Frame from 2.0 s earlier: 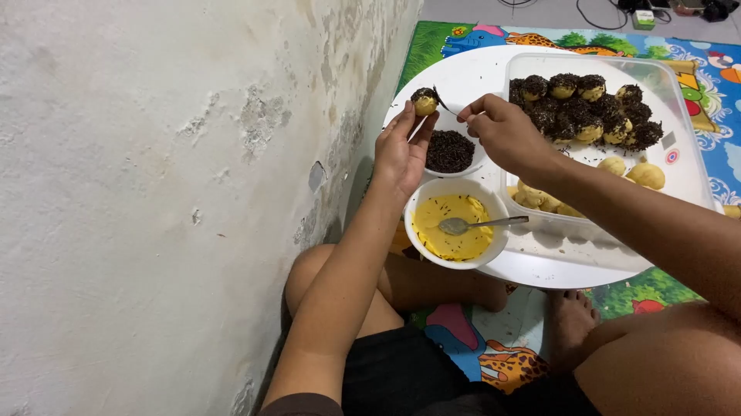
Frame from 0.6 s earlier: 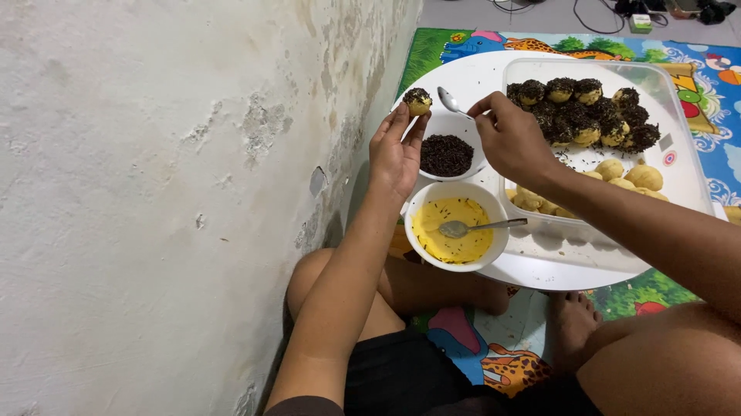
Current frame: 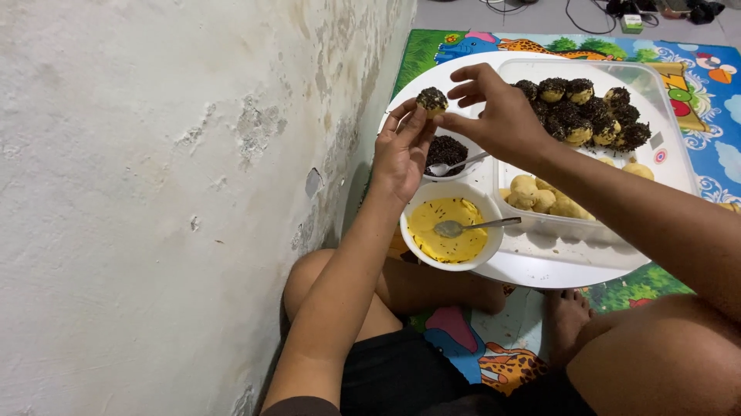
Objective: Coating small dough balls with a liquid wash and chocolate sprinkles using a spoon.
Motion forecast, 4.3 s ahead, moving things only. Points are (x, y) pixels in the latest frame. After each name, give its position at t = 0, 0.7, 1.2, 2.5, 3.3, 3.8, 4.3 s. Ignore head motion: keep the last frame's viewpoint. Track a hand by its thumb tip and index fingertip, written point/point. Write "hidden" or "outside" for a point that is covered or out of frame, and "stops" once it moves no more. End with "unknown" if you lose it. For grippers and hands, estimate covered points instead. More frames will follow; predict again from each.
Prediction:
sprinkle-coated dough ball: (432, 102) (458, 105) (615, 46) (609, 87) stops
plain dough ball: (523, 184) (523, 184) (523, 184) (523, 184) (523, 184) (513, 177) (472, 124)
left hand: (417, 116)/(415, 102) (431, 121)/(429, 107) (422, 108)/(424, 106) (416, 107)/(419, 107) (436, 144)/(434, 139) (425, 147)/(425, 146) (434, 111)/(441, 108)
right hand: (442, 126)/(455, 81) (451, 127)/(459, 81) (604, 69)/(620, 47) (607, 86)/(625, 45) (511, 185)/(501, 183) (500, 190)/(501, 178) (466, 142)/(464, 108)

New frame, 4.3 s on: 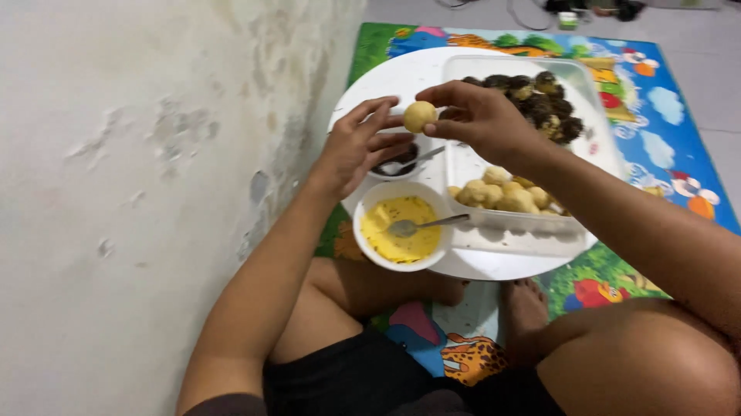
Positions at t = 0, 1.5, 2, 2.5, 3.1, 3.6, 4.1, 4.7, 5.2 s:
plain dough ball: (419, 117) (381, 117) stops
metal spoon with yellow coating: (427, 224) (426, 226) (425, 226) (435, 200) (430, 207) (419, 224) (412, 235) (410, 243) (419, 238)
left hand: (385, 104)/(395, 100) (377, 107)/(376, 104) stops
right hand: (420, 135)/(417, 100) (474, 223)/(450, 220) (470, 225)/(448, 220) (470, 209)/(454, 195) (474, 229)/(449, 213) (465, 254)/(440, 237) (461, 263)/(433, 241) (461, 255)/(427, 241) (453, 229)/(428, 220)

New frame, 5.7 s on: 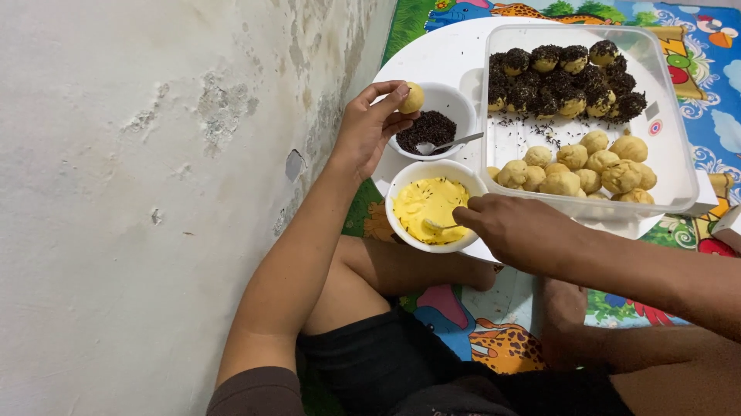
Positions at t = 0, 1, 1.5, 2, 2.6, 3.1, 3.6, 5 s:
plain dough ball: (410, 98) (450, 106) (443, 102) (431, 92) (432, 93) (431, 94) (427, 90) (435, 90)
metal spoon with yellow coating: (442, 226) (487, 86) (475, 90) (476, 108) (474, 104) (489, 95) (484, 99) (481, 86)
left hand: (404, 87)/(402, 85) (428, 106)/(441, 91) (428, 111)/(434, 86) (415, 107)/(417, 88) (419, 105)/(416, 82) (407, 97)/(415, 80) (405, 97)/(411, 79) (412, 96)/(419, 72)
right hand: (489, 226)/(464, 220) (525, 90)/(512, 100) (514, 100)/(510, 95) (514, 113)/(504, 105) (509, 109)/(496, 99) (527, 100)/(508, 90) (514, 110)/(496, 96) (513, 93)/(493, 85)

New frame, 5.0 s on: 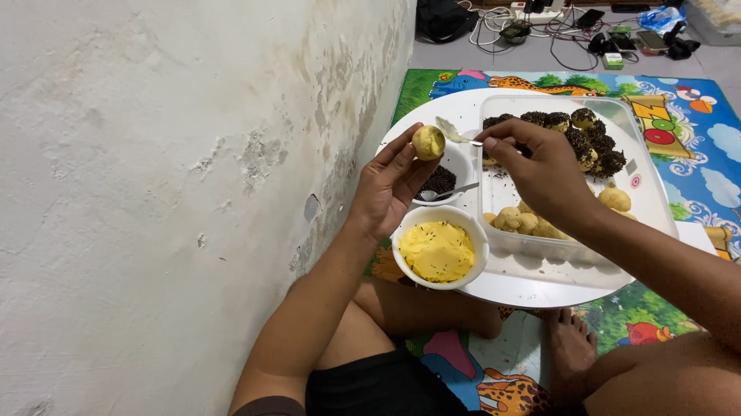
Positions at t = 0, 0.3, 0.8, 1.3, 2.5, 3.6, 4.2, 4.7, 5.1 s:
plain dough ball: (428, 142) (414, 135) (411, 135) (419, 138) (414, 136) (419, 135) (417, 135) (417, 135) (423, 135)
metal spoon with yellow coating: (465, 139) (465, 149) (442, 157) (449, 147) (445, 148) (456, 142) (454, 140) (450, 145) (460, 135)
left hand: (409, 147)/(416, 127) (397, 143)/(402, 125) (404, 147)/(398, 130) (406, 148)/(406, 137) (399, 148)/(400, 139) (401, 147)/(407, 129) stops
right hand: (492, 144)/(475, 138) (491, 152)/(478, 147) (468, 168)/(454, 165) (471, 156)/(457, 148) (471, 156)/(455, 150) (483, 152)/(470, 148) (478, 151)/(466, 141) (476, 156)/(458, 147) (487, 143)/(469, 137)

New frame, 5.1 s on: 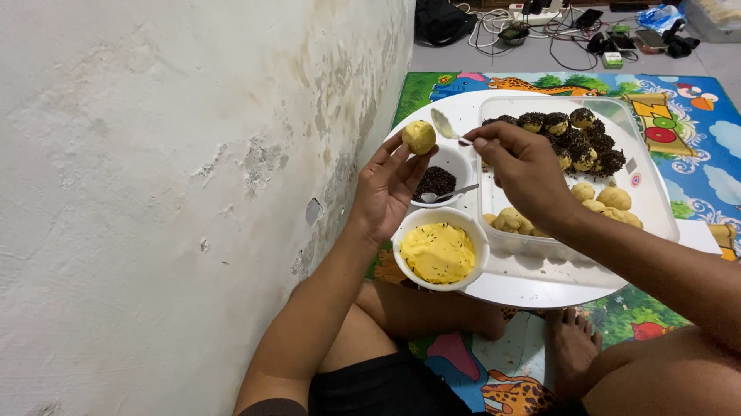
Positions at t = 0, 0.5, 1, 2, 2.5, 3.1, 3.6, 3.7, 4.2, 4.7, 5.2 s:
metal spoon with yellow coating: (456, 135) (459, 136) (467, 131) (447, 152) (454, 141) (446, 152) (454, 136) (460, 129) (439, 153) (451, 136) (451, 153)
left hand: (401, 148)/(407, 131) (404, 150)/(412, 130) (411, 153)/(417, 128) (432, 163)/(412, 138) (434, 160)/(412, 134) (399, 146)/(393, 133) (390, 143)/(396, 131) (398, 144)/(403, 130) (396, 149)/(393, 133) (406, 151)/(398, 132) (389, 144)/(388, 132)
right hand: (482, 143)/(464, 137) (485, 143)/(471, 150) (495, 131)/(481, 143) (475, 150)/(470, 167) (484, 139)/(476, 162) (469, 153)/(468, 160) (479, 135)/(475, 154) (485, 131)/(476, 155) (463, 161)/(458, 169) (475, 136)/(467, 156) (475, 152)/(470, 160)

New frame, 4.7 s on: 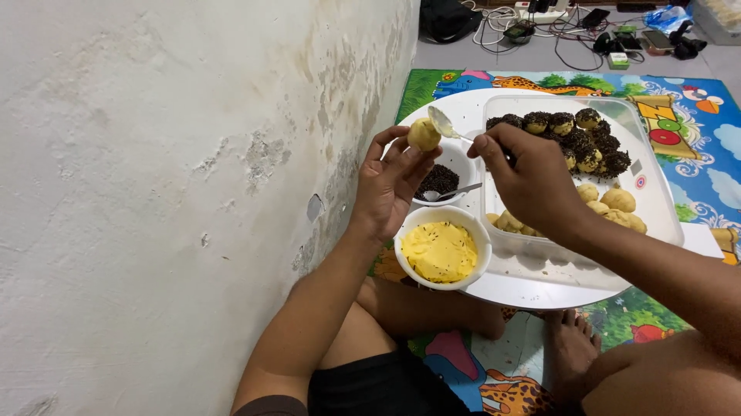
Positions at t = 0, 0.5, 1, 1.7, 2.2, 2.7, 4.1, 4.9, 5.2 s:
metal spoon with yellow coating: (456, 134) (455, 151) (449, 146) (449, 146) (449, 137) (456, 132) (454, 133) (459, 134) (448, 140)
left hand: (410, 149)/(403, 130) (394, 142)/(393, 129) (407, 145)/(402, 126) (401, 146)/(402, 126) (405, 142)/(414, 123) (419, 148)/(407, 114) (409, 141)/(405, 120) (391, 135)/(396, 118) (395, 137)/(396, 118)
right hand: (480, 135)/(472, 154) (480, 151)/(474, 159) (473, 150)/(467, 169) (472, 155)/(468, 171) (472, 145)/(468, 163) (478, 140)/(474, 158) (480, 133)/(470, 154) (487, 136)/(473, 157) (474, 143)/(464, 165)

